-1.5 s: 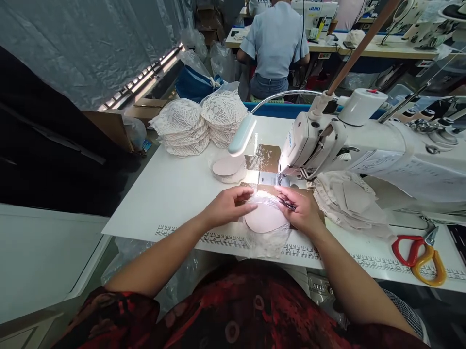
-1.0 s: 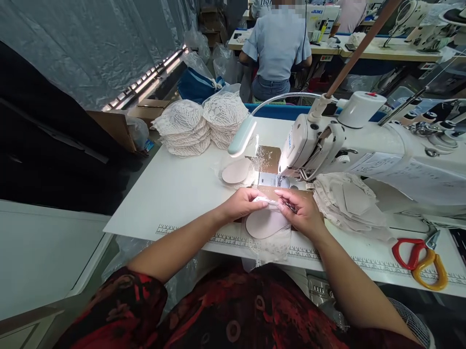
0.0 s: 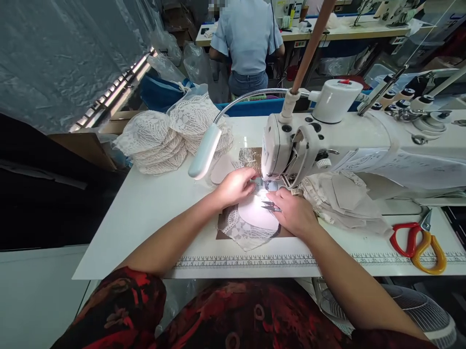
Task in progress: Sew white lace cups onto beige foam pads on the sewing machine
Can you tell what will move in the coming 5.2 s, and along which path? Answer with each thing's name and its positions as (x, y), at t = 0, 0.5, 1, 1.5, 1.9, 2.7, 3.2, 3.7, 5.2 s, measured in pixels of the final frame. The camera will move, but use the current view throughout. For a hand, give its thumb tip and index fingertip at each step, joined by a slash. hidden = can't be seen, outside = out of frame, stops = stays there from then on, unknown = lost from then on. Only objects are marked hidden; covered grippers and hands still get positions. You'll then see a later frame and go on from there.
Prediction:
black thread snips: (272, 207) (269, 205) (277, 205) (273, 209) (272, 207) (271, 209) (272, 208) (270, 208) (293, 232)
white lace cup with beige foam pad: (253, 217) (252, 216) (250, 209) (249, 208) (247, 204) (249, 201) (249, 197) (248, 191) (293, 243)
white lace cup with beige foam pad: (223, 170) (223, 170) (223, 170) (223, 170) (223, 170) (223, 170) (223, 170) (223, 170) (227, 204)
left hand: (254, 185)/(257, 184) (261, 202)/(266, 193) (260, 202)/(266, 196) (261, 203)/(263, 198) (259, 199)/(263, 192) (258, 203)/(268, 196) (258, 201)/(266, 193) (257, 195)/(265, 188) (230, 190)/(229, 188)
right hand: (276, 207)/(267, 196) (275, 207)/(268, 197) (281, 205)/(270, 196) (280, 208)/(268, 200) (278, 205)/(266, 193) (277, 207)/(267, 195) (279, 206)/(267, 194) (280, 208)/(265, 194) (289, 229)/(285, 236)

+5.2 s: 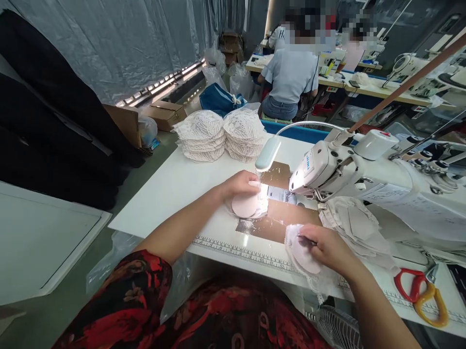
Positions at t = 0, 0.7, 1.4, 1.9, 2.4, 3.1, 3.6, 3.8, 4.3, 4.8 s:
black thread snips: (308, 241) (284, 211) (285, 211) (282, 213) (282, 214) (284, 212) (287, 209) (291, 211) (284, 214) (283, 214)
white lace cup with beige foam pad: (245, 204) (253, 222) (256, 225) (256, 227) (256, 229) stops
left hand: (260, 190)/(257, 189) (270, 217)/(274, 202) (276, 214)/(274, 215) (276, 217)/(272, 219) (275, 216)/(271, 218) (267, 219)/(264, 219) (277, 214)/(274, 215) (276, 214)/(274, 216) (277, 217)/(271, 219) (277, 218)/(268, 220)
right hand: (305, 238)/(299, 244) (275, 213)/(275, 220) (280, 213)/(275, 207) (275, 215)/(272, 212) (276, 216)/(273, 213) (274, 213)/(274, 217) (280, 211)/(279, 211) (285, 212)/(281, 211) (277, 216)/(273, 213) (277, 216)/(274, 215)

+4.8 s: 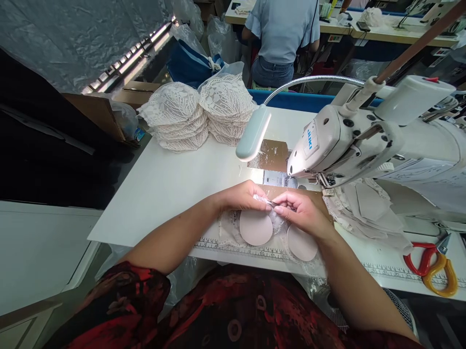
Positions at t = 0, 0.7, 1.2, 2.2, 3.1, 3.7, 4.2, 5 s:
black thread snips: (281, 205) (278, 202) (282, 200) (280, 199) (285, 199) (316, 228) (260, 212) (317, 249)
white lace cup with beige foam pad: (302, 243) (302, 243) (302, 243) (302, 243) (302, 243) (300, 244) (253, 233) (227, 97)
white lace cup with beige foam pad: (255, 226) (260, 230) (255, 221) (253, 222) (262, 223) (253, 216) (220, 222) (168, 117)
left hand: (274, 211)/(265, 213) (267, 216)/(267, 214) (267, 204)/(263, 203) (274, 202)/(268, 204) (259, 171)/(264, 188) (254, 203)/(251, 203) (208, 207)/(209, 210) (193, 121)/(180, 89)
right hand: (274, 208)/(271, 206) (267, 207)/(268, 207) (272, 202)/(273, 205) (273, 203)/(272, 201) (275, 202)/(277, 205) (306, 228)/(310, 226) (257, 209)/(254, 207) (250, 170)/(234, 153)

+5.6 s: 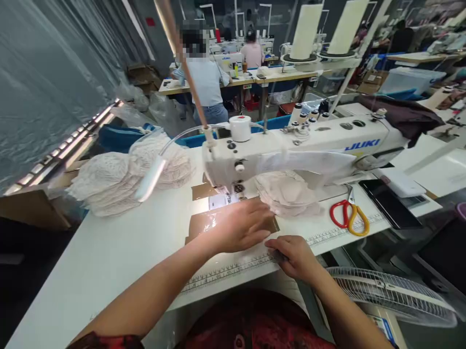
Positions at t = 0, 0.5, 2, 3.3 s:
black thread snips: (276, 255) (285, 244) hidden (288, 232)
white lace cup with beige foam pad: hidden (295, 191) (302, 206) (184, 284)
left hand: (268, 234)/(276, 216) (293, 202)/(293, 189) (296, 213)/(304, 206) (181, 270)/(183, 267)
right hand: (276, 252)/(265, 247) (282, 247)/(272, 242) (298, 222)/(290, 215) (212, 242)/(207, 232)

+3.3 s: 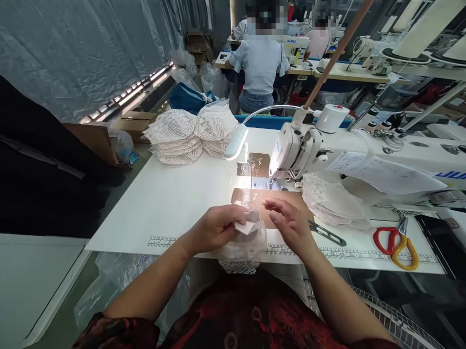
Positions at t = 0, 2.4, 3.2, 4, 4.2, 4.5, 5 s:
white lace cup with beige foam pad: (243, 239) (190, 197) stops
white lace cup with beige foam pad: hidden (264, 261) (266, 241) (271, 230) (253, 249) (254, 251) (255, 254)
right hand: (271, 214)/(263, 204) (276, 279)/(270, 266) (286, 234)/(277, 247) (282, 229)/(285, 234) (263, 248)/(263, 247) (262, 241)/(264, 247) (262, 239)/(265, 244)

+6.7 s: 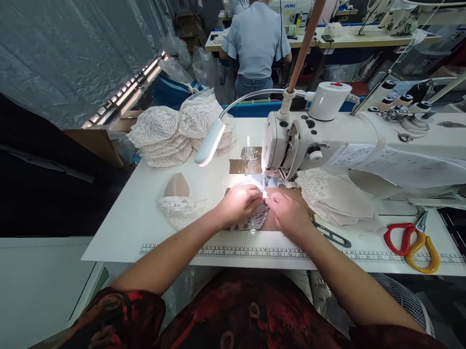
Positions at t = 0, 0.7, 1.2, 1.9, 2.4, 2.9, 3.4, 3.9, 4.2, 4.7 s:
white lace cup with beige foam pad: (180, 201) (180, 201) (180, 201) (180, 201) (233, 244) (325, 233) (239, 244) (247, 250) (247, 244) (239, 237)
white lace cup with beige foam pad: (252, 208) (248, 183) (241, 181) (193, 210) (193, 210) (180, 204) (172, 203) stops
left hand: (263, 201)/(263, 205) (262, 191)/(267, 188) (259, 190)/(263, 180) (148, 201)/(151, 205) (218, 214)/(222, 213) (206, 217)/(202, 195) (212, 255)/(234, 238) (227, 258)/(237, 243) (223, 260)/(233, 240) (226, 224)/(233, 226)
right hand: (273, 207)/(267, 208) (274, 201)/(264, 193) (275, 201)/(264, 192) (270, 201)/(265, 194) (240, 242)/(234, 211) (280, 256)/(276, 247) (256, 239)/(259, 240) (246, 258)/(248, 252) (253, 237)/(256, 216) (250, 239)/(252, 246)

